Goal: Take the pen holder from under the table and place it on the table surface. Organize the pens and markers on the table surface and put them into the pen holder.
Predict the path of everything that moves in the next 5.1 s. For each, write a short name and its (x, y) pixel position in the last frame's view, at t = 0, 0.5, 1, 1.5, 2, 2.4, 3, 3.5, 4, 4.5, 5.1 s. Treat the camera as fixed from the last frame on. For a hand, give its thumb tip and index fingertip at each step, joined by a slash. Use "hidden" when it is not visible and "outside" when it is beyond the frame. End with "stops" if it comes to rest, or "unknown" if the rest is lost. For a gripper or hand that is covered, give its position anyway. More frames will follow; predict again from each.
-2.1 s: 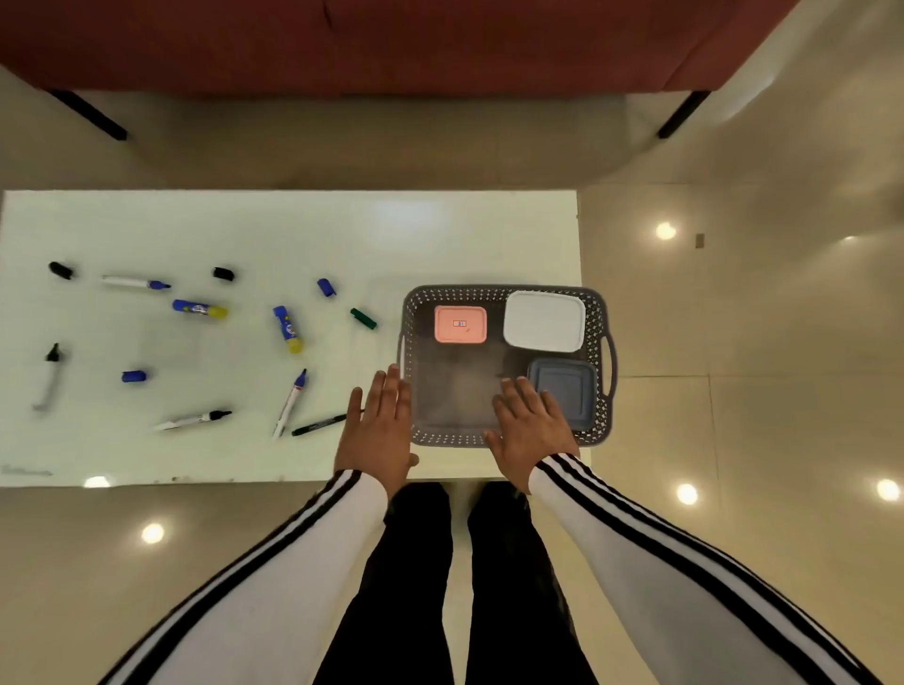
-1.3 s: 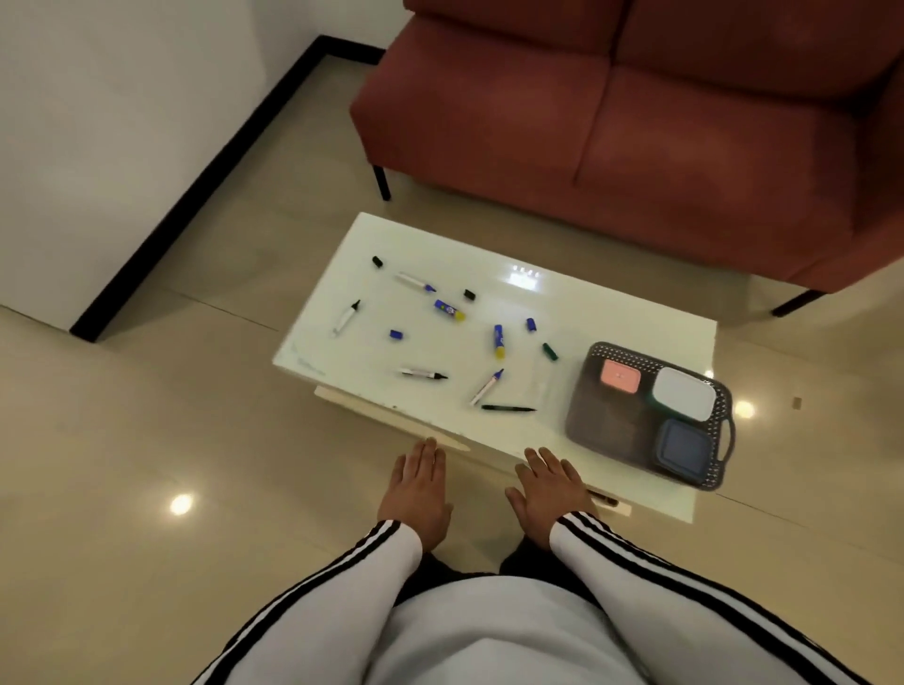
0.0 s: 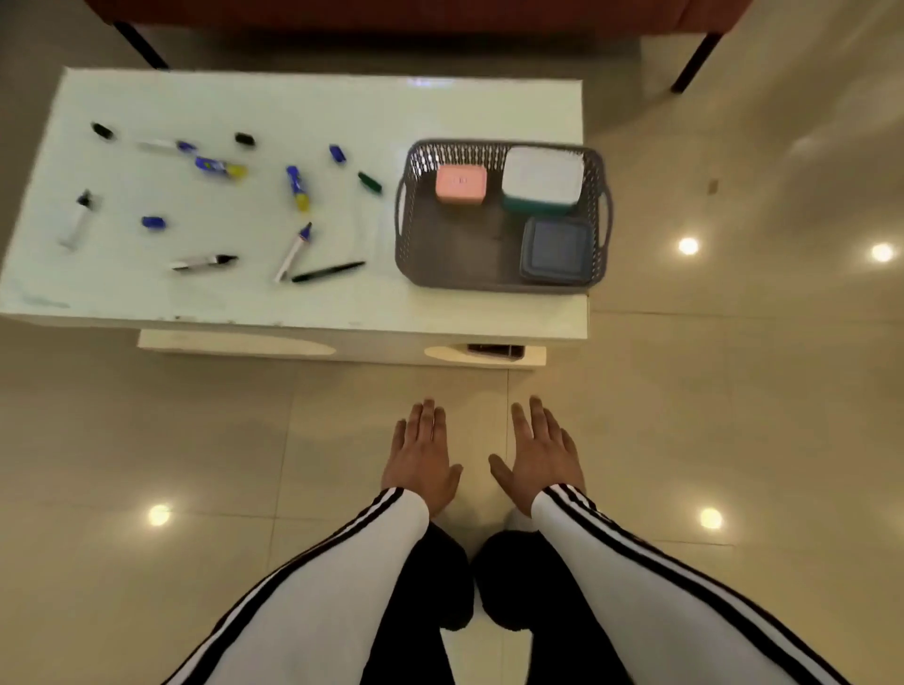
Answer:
mauve divided pen holder: (496, 350) (496, 350) (495, 348) (470, 403) (309, 400) (201, 295) (181, 266) (183, 248) stops
thin dark pen: (328, 271) (328, 271) (328, 271) (328, 271) (328, 271) (328, 271) (328, 271) (328, 271) (328, 271) (347, 265) (302, 196)
left hand: (461, 458)/(438, 405) (472, 394)/(458, 357) (476, 374)/(470, 340) (455, 464)/(434, 408) (297, 517)/(261, 416) (199, 400)/(162, 323) (162, 336)/(142, 285) (152, 308)/(140, 257) (225, 266)/(237, 243) (327, 269)/(329, 261) (289, 202)/(288, 202)
right hand: (493, 451)/(520, 399) (500, 400)/(522, 368) (514, 372)/(520, 346) (492, 453)/(502, 410) (354, 489)/(391, 410) (243, 370)/(275, 313) (191, 320)/(227, 281) (185, 293)/(210, 256) (298, 263)/(307, 247) (371, 183)/(361, 174) (362, 174)/(357, 166)

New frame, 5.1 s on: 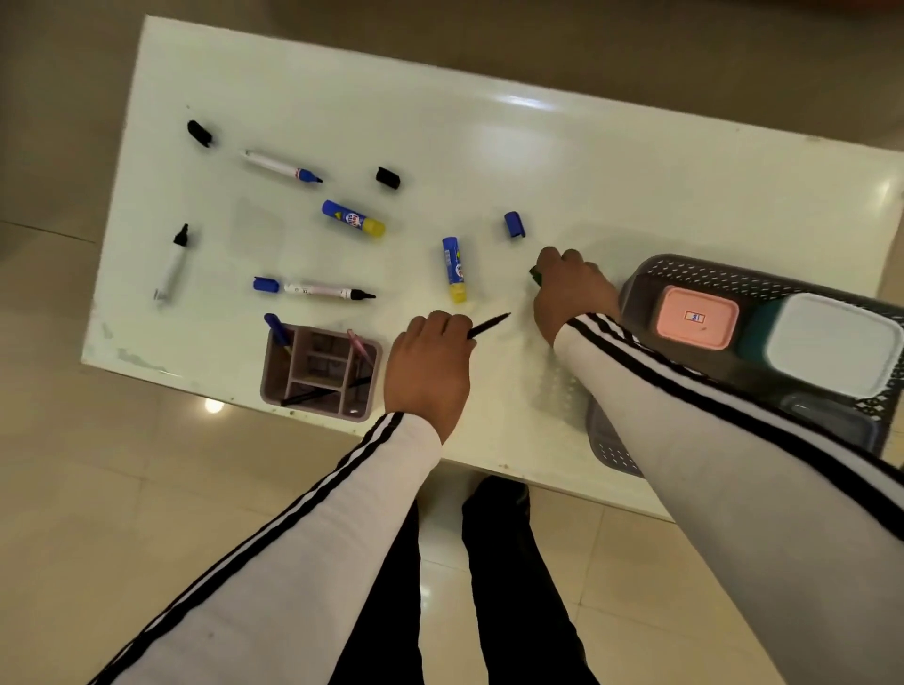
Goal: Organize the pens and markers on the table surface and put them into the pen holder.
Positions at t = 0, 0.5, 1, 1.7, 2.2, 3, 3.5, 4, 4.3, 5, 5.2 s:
thin dark pen: (480, 328) (473, 322) (466, 341) (341, 365) (293, 379) hidden hidden hidden hidden hidden hidden
green pen cap: (537, 275) (532, 314) (520, 339) (367, 356) (313, 377) (293, 369) (281, 365) stops
white marker with black tip: (171, 263) (171, 263) (171, 263) (171, 263) (171, 263) (173, 253) (119, 198) (116, 180) (113, 183) (191, 254) (236, 325)
black marker cap: (199, 133) (199, 133) (199, 133) (199, 133) (199, 133) (199, 133) (185, 126) (178, 113) (136, 134) (206, 213) (277, 309)
left hand: (464, 340)/(461, 335) (441, 339)/(450, 324) (436, 356)/(447, 340) (339, 373)/(345, 352) (259, 392)/(231, 342) (162, 273)/(158, 267) (106, 218)/(109, 210) (98, 198)/(104, 186) (89, 196)/(98, 186) (176, 278)/(188, 255) (193, 304)/(188, 256)
right hand: (557, 289)/(548, 268) (542, 322)/(519, 301) (494, 336)/(495, 329) (360, 370)/(347, 360) (300, 384)/(308, 368) (177, 269)/(194, 248) (180, 154)/(173, 128) (140, 104)/(140, 94) (96, 131)/(100, 115) (178, 222)/(179, 197) (265, 313)/(265, 287)

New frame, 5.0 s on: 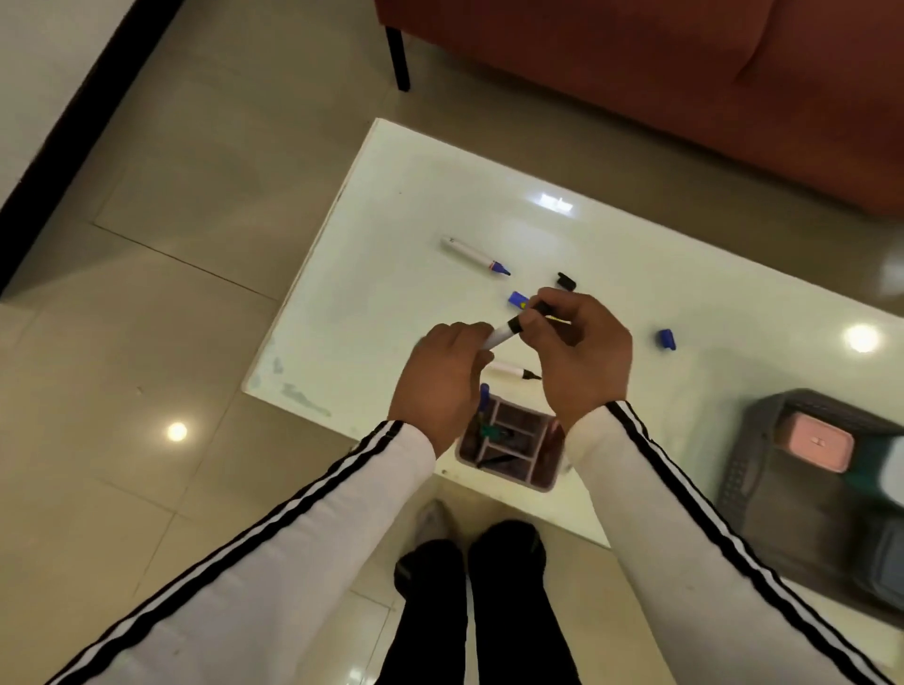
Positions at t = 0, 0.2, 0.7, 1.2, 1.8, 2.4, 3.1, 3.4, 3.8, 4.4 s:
white marker with black tip: (499, 335) (548, 402) (521, 441) hidden hidden hidden hidden (506, 439) stops
black marker cap: (537, 309) (595, 396) (507, 438) hidden hidden hidden hidden hidden (486, 437) (486, 437)
white marker with blue tip: (601, 439) (601, 439) (601, 439) (601, 439) (666, 432) (717, 404) (644, 374) (620, 382) (553, 474) (542, 477)
blue marker cap: (665, 339) (665, 339) (665, 339) (665, 339) (665, 339) (677, 337) (643, 356) (622, 350) (581, 486) (557, 490)
left hand: (481, 351)/(487, 333) (489, 375)/(472, 331) (474, 410)/(452, 377) (586, 364)/(567, 336) (644, 352)/(660, 330) (672, 333)/(680, 329) (615, 362)/(649, 326) (576, 357)/(614, 295) (445, 410)/(446, 363) (468, 364)/(477, 337)
right hand: (531, 316)/(537, 298) (597, 400)/(608, 381) (538, 459)/(533, 442) (621, 434)/(621, 416) (669, 426)/(675, 423) (725, 393)/(720, 389) (651, 375)/(652, 370) (623, 383)/(648, 352) (562, 485)/(578, 463) (591, 443)/(606, 427)

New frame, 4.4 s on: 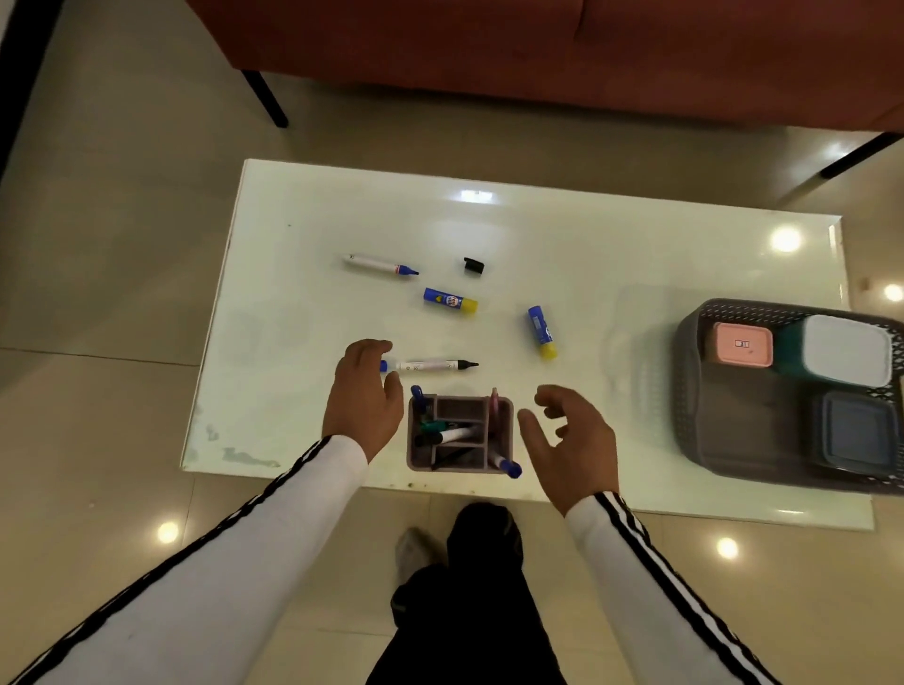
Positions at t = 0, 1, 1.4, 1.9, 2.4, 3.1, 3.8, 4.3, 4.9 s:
white marker with blue tip: (381, 264) (381, 264) (366, 260) (394, 244) (394, 290) (378, 478) (410, 456) hidden hidden
blue marker cap: (383, 366) (342, 318) (333, 312) (326, 273) (352, 307) (359, 511) (409, 455) stops
left hand: (389, 374)/(390, 345) (342, 323)/(344, 311) (337, 314)/(335, 302) (313, 272)/(325, 268) (336, 310)/(348, 306) (278, 437)/(302, 446) (327, 433)/(340, 431) (383, 337)/(391, 337) (413, 352)/(413, 345)
right hand: (523, 414)/(535, 394) (420, 286)/(413, 274) (390, 269)/(375, 252) (367, 253)/(380, 245) (360, 300)/(372, 289) (370, 491)/(344, 491) (409, 471)/(392, 475) (498, 309)/(492, 311) (497, 267)/(490, 264)

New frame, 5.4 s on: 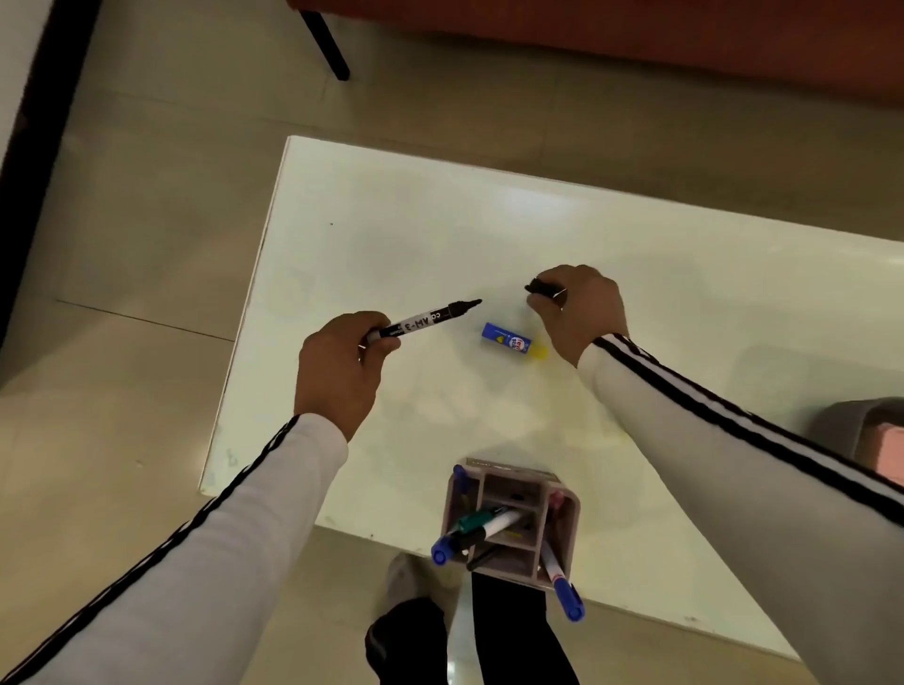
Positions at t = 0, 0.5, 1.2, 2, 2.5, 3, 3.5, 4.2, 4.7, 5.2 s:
white marker with black tip: (421, 321) (398, 370) (489, 527) (515, 501) (529, 492) stops
black marker cap: (544, 288) (483, 365) (512, 572) (533, 512) (553, 495) stops
blue and yellow glue stick: (627, 393) (627, 393) (627, 393) (627, 393) (627, 393) (627, 393) (630, 397) (502, 576) (509, 566) (515, 557)
left hand: (387, 336)/(389, 328) (353, 385)/(358, 378) (418, 520)/(446, 507) (399, 502)/(398, 450) (452, 418)/(452, 380) (494, 358)/(494, 333) (427, 421)/(425, 390) (364, 558)/(372, 498) (374, 554)/(383, 493) (430, 455)/(419, 382)
right hand: (535, 295)/(536, 284) (481, 370)/(461, 353) (506, 610)/(492, 588) (523, 521)/(527, 508) (618, 433)/(632, 422) (620, 400)/(641, 379) (629, 412)/(644, 387) (517, 611)/(515, 582) (513, 579)/(513, 545) (529, 372)/(525, 336)

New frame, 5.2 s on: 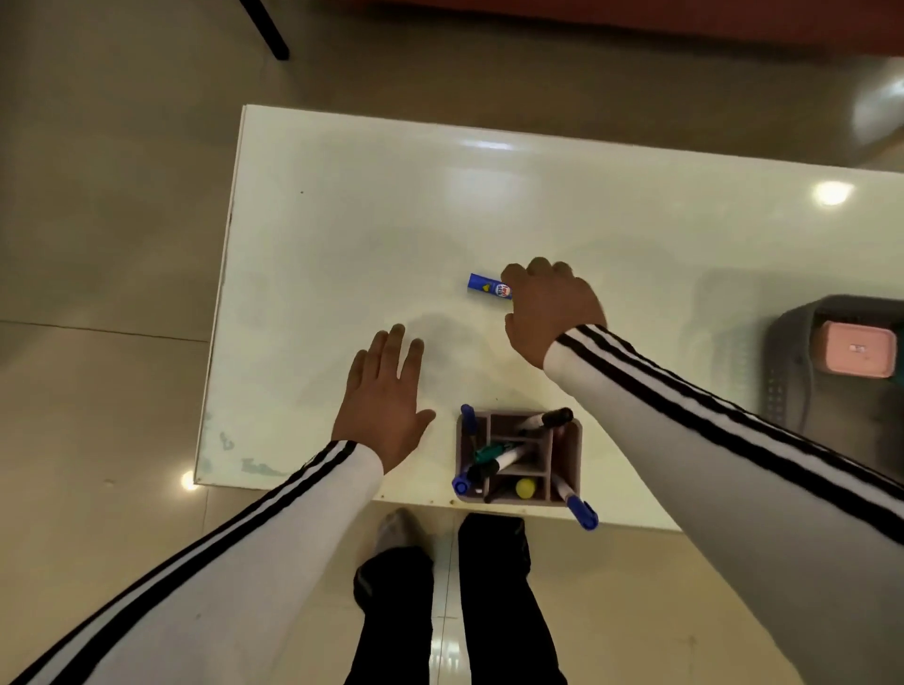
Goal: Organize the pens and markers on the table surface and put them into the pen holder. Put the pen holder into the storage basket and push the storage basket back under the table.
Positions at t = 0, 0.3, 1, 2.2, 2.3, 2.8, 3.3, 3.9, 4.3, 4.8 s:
mauve divided pen holder: (518, 458) (518, 458) (518, 458) (518, 458) (518, 458) (517, 455) (530, 479) (901, 536) outside (872, 457)
blue and yellow glue stick: (497, 288) (472, 298) (534, 383) (522, 422) stops
left hand: (432, 407)/(413, 337) (439, 410)/(416, 331) (417, 455)/(402, 378) (425, 537)/(404, 440) (434, 532)/(412, 435) (462, 496)/(450, 393) (477, 524)/(467, 414) (825, 587)/(835, 433) (902, 507)/(883, 392) (850, 494)/(821, 396)
right hand: (520, 310)/(512, 278) (494, 297)/(471, 276) (533, 396)/(543, 380) (629, 532)/(650, 450) (629, 542)/(663, 455) (569, 505)/(584, 406) (586, 531)/(600, 431) outside outside outside

